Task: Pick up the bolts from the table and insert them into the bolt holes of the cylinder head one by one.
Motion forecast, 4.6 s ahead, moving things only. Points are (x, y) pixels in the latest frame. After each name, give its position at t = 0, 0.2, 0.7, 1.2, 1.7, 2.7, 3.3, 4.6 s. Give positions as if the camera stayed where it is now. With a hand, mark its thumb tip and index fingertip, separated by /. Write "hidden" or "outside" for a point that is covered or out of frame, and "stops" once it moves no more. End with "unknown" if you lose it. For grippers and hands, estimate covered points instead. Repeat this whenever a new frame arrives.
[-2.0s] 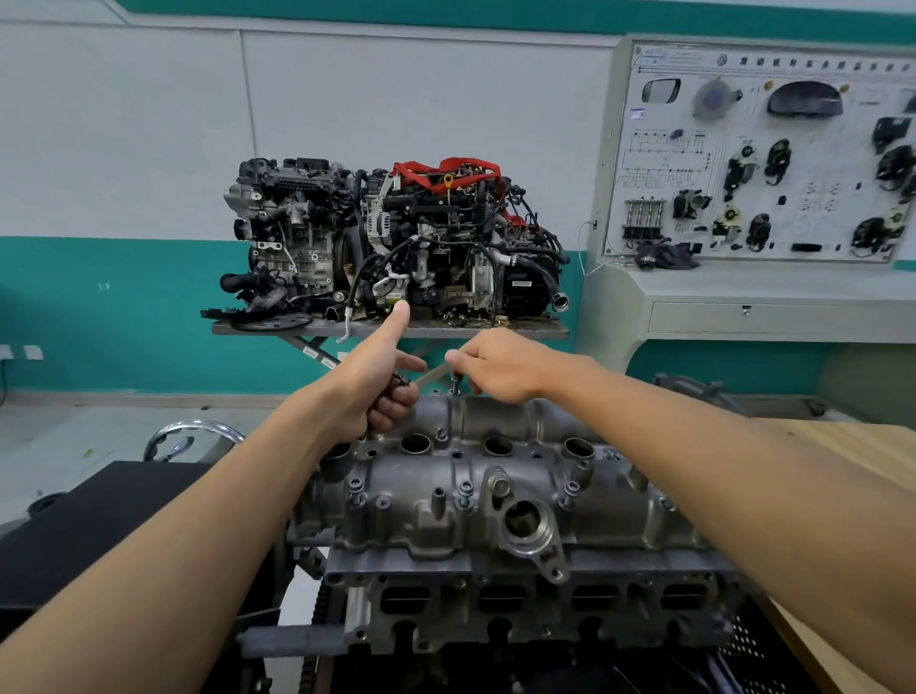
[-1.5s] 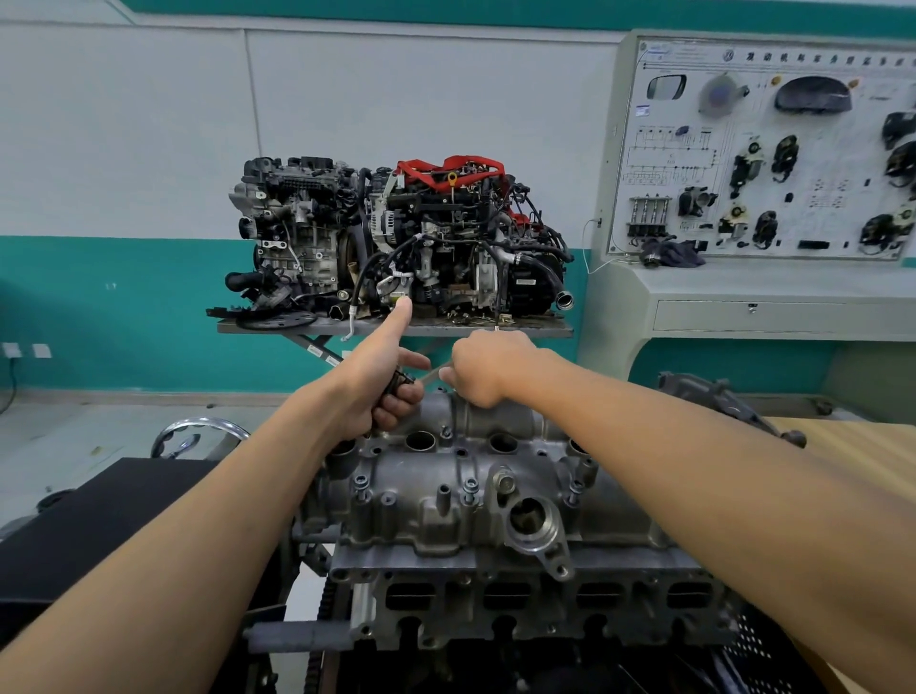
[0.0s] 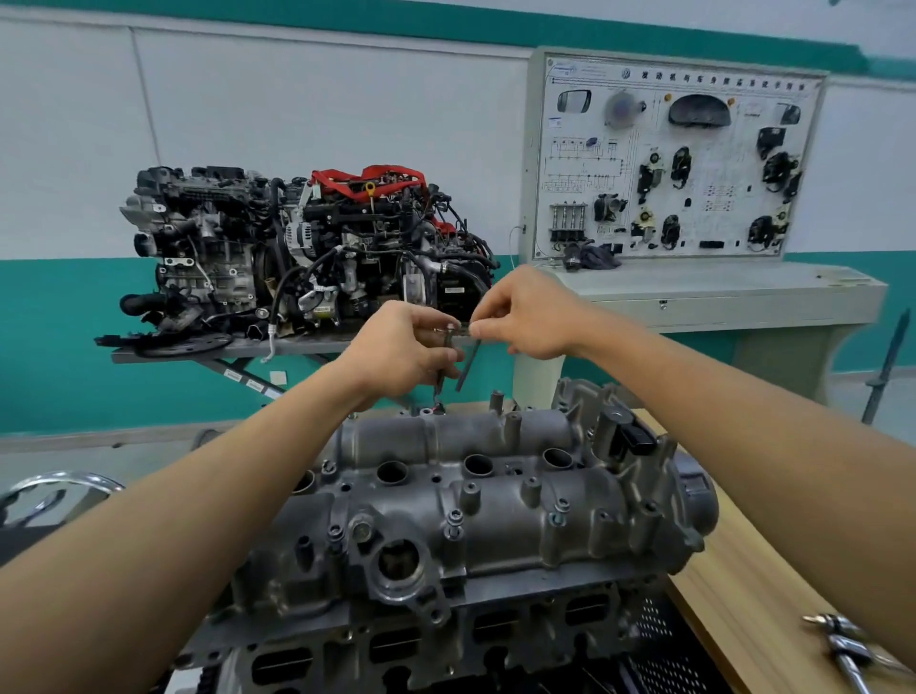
long steel bolt: (468, 363) (507, 368) (504, 374) (502, 376) hidden hidden hidden hidden
left hand: (452, 360)/(461, 337) (434, 381)/(431, 364) (431, 400)/(431, 380) (449, 393)/(421, 397) (399, 396)/(447, 367) (432, 397)/(434, 399) (414, 403)/(445, 390) outside
right hand: (470, 326)/(469, 335) (506, 335)/(504, 343) (497, 353)/(496, 359) (495, 352)/(492, 359) (488, 381)/(497, 387) (506, 396)/(493, 392) (513, 403)/(492, 395) outside

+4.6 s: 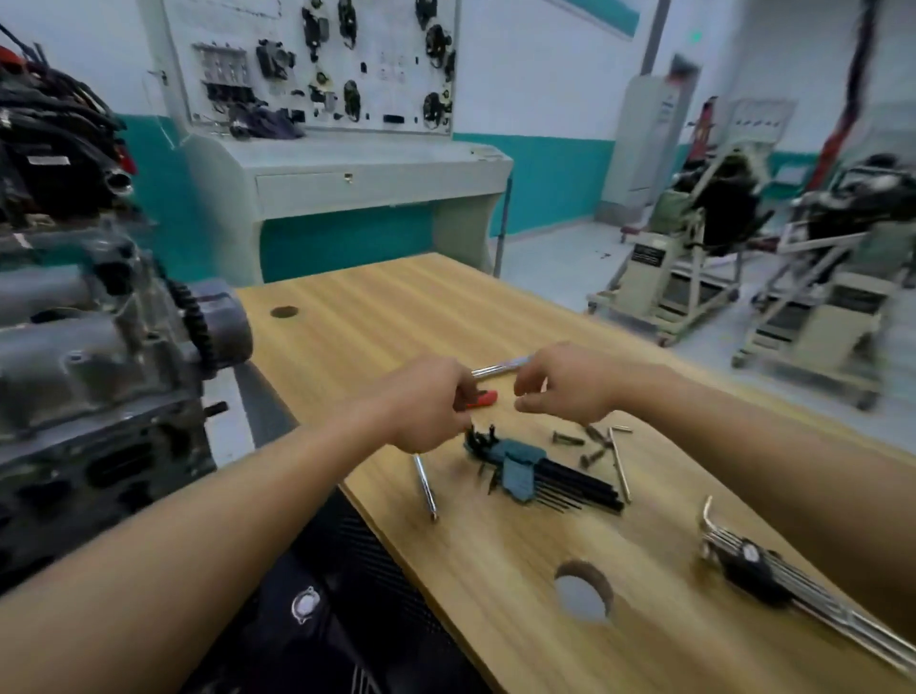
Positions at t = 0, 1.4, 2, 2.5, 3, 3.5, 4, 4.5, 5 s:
bunch of steel bolts: (582, 444) hidden hidden hidden outside hidden hidden hidden hidden
left hand: (470, 410)/(474, 399) (473, 395)/(478, 397) (438, 297)/(510, 320) (57, 209)/(91, 197) outside outside outside outside outside
right hand: (512, 402)/(519, 403) (519, 415)/(539, 421) (435, 304)/(450, 326) outside outside outside outside outside outside

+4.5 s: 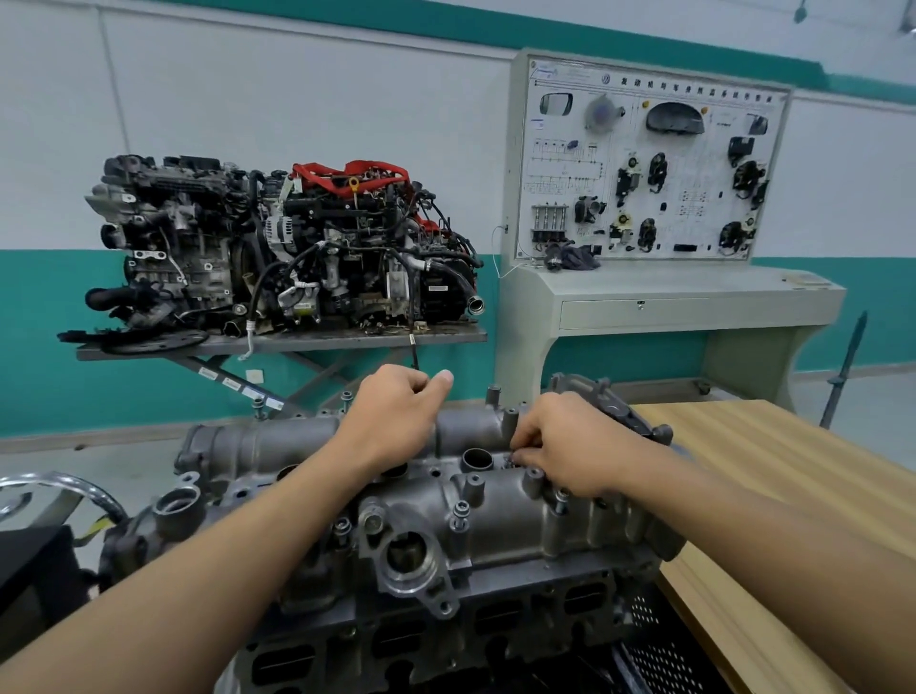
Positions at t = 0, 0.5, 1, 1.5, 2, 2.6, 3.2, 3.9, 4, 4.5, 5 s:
bunch of steel bolts: hidden hidden hidden (414, 394) hidden hidden hidden hidden hidden (373, 397) hidden
steel bolt: hidden hidden hidden (419, 385) hidden hidden hidden hidden hidden (434, 467) (434, 467)
left hand: (447, 367)/(420, 416) (446, 364)/(418, 415) (438, 358)/(423, 410) (415, 352)/(422, 385) (379, 343)/(391, 374) (379, 338)/(391, 372) (379, 338)/(391, 372) (378, 340)/(392, 375) (376, 341)/(389, 376) (356, 308)/(397, 383) (313, 315)/(340, 365)
right hand: (513, 447)/(517, 465) (498, 433)/(543, 443) (471, 397)/(511, 413) (422, 387)/(417, 392) (452, 432)/(462, 438) (441, 453)/(452, 452) (429, 461)/(448, 458) (417, 453)/(456, 458) (415, 450)/(453, 458) (383, 408)/(393, 412) (331, 380)/(338, 390)

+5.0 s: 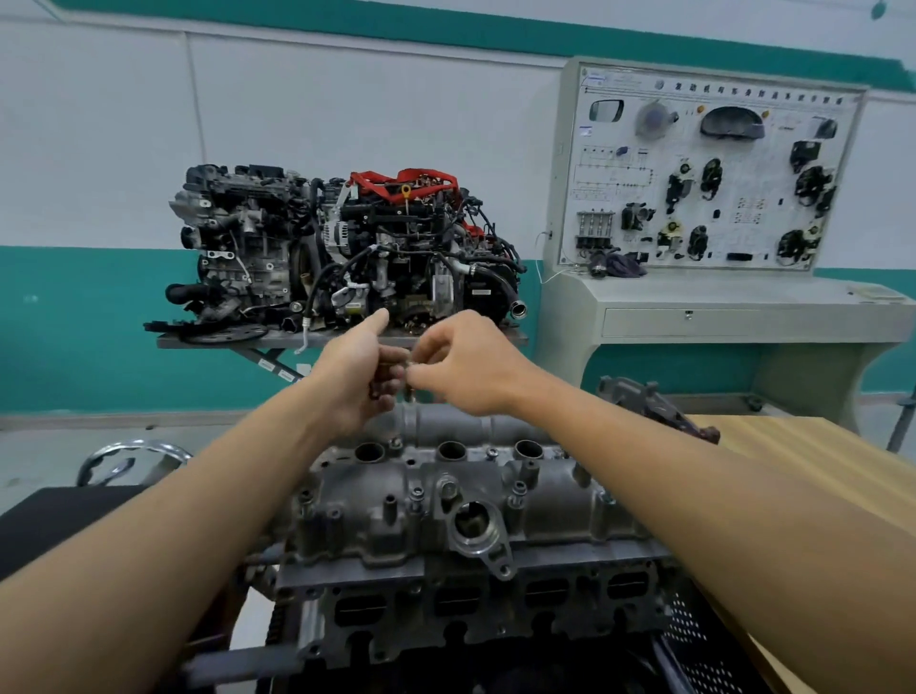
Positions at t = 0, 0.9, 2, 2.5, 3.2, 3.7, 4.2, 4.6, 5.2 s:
steel bolt: (408, 386) (399, 446) stops
steel bolt: hidden hidden hidden hidden (305, 380) (267, 377) (294, 423) (315, 457) hidden
left hand: (389, 313)/(410, 358) (368, 331)/(371, 372) (366, 331)/(370, 371) (369, 334)/(375, 372) (312, 358)/(339, 339) (282, 357)/(315, 356) (286, 407)/(285, 383) (278, 418)/(286, 391) (271, 423)/(287, 392)
right hand: (405, 371)/(411, 379) (399, 452)/(403, 447) (399, 453)/(433, 443) (399, 449)/(436, 443) (320, 374)/(346, 372) (274, 366)/(282, 378) (338, 423)/(357, 436) (337, 434)/(343, 442) (310, 445)/(322, 432)

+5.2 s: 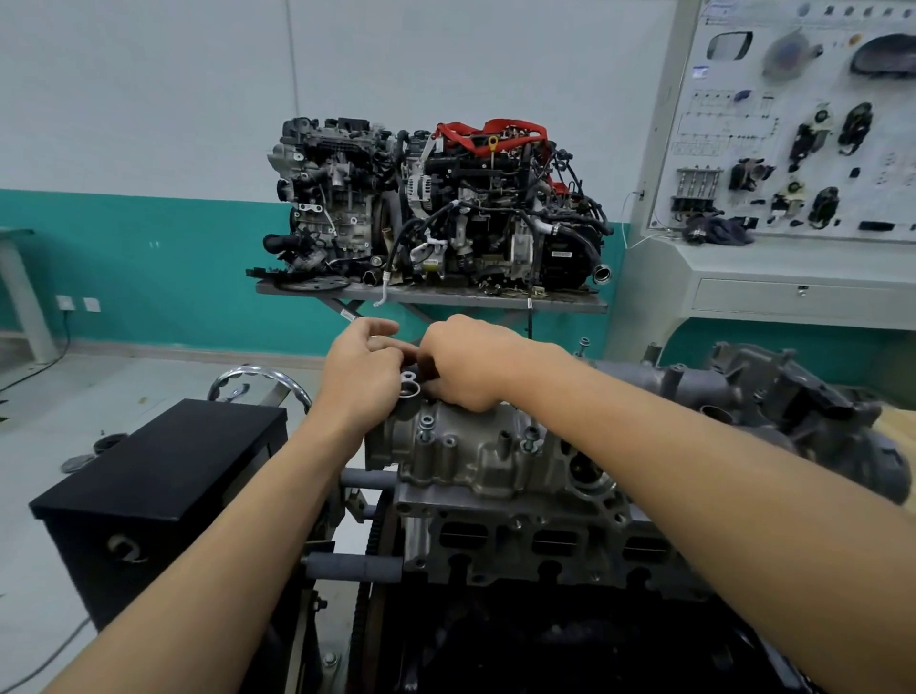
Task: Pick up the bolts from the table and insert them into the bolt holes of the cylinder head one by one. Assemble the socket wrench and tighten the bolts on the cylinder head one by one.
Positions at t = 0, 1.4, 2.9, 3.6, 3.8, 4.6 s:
left hand: (385, 356)/(398, 329) (392, 312)/(402, 336) (409, 369)/(426, 390) outside outside outside
right hand: (419, 380)/(431, 369) (440, 360)/(479, 374) (774, 354)/(801, 377) outside outside outside

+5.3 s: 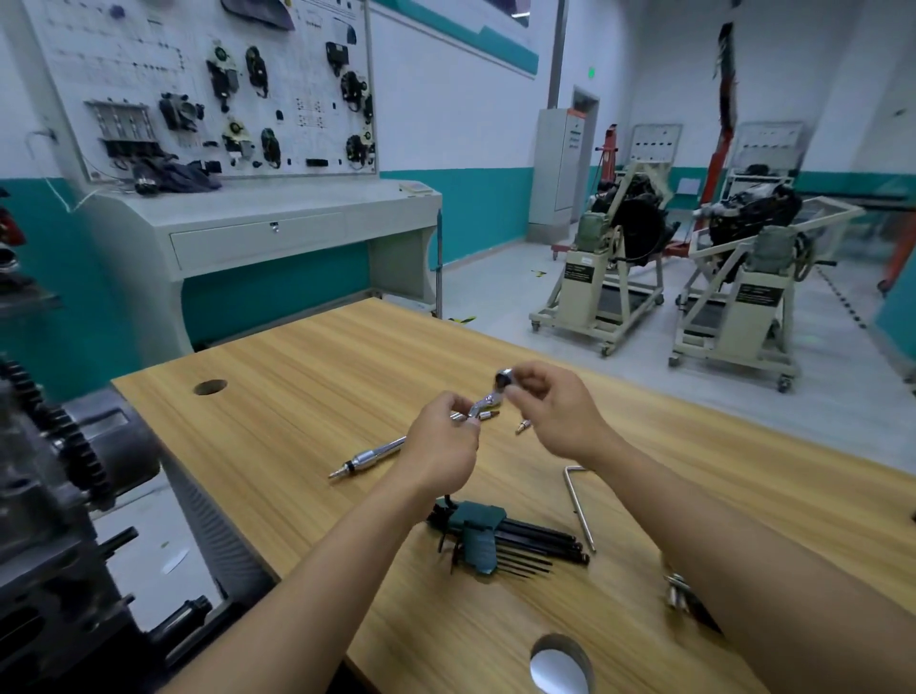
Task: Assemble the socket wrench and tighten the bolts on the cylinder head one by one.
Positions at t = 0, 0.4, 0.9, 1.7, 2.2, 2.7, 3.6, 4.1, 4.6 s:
red-handled ratchet wrench: (512, 381) (515, 458) (551, 469) hidden hidden hidden hidden hidden hidden
chrome extension bar: (465, 416) (366, 508) (307, 497) (253, 335) outside hidden hidden hidden hidden
chrome bit socket: (488, 415) (488, 415) (485, 417) (351, 429) (37, 500) hidden hidden hidden outside
left hand: (471, 412)/(479, 411) (397, 396)/(414, 411) (315, 391)/(327, 412) (157, 254)/(171, 265) outside unknown
right hand: (506, 392)/(499, 387) (507, 458)/(512, 459) (490, 415)/(484, 419) (375, 436)/(348, 443) (158, 478)/(95, 479) unknown

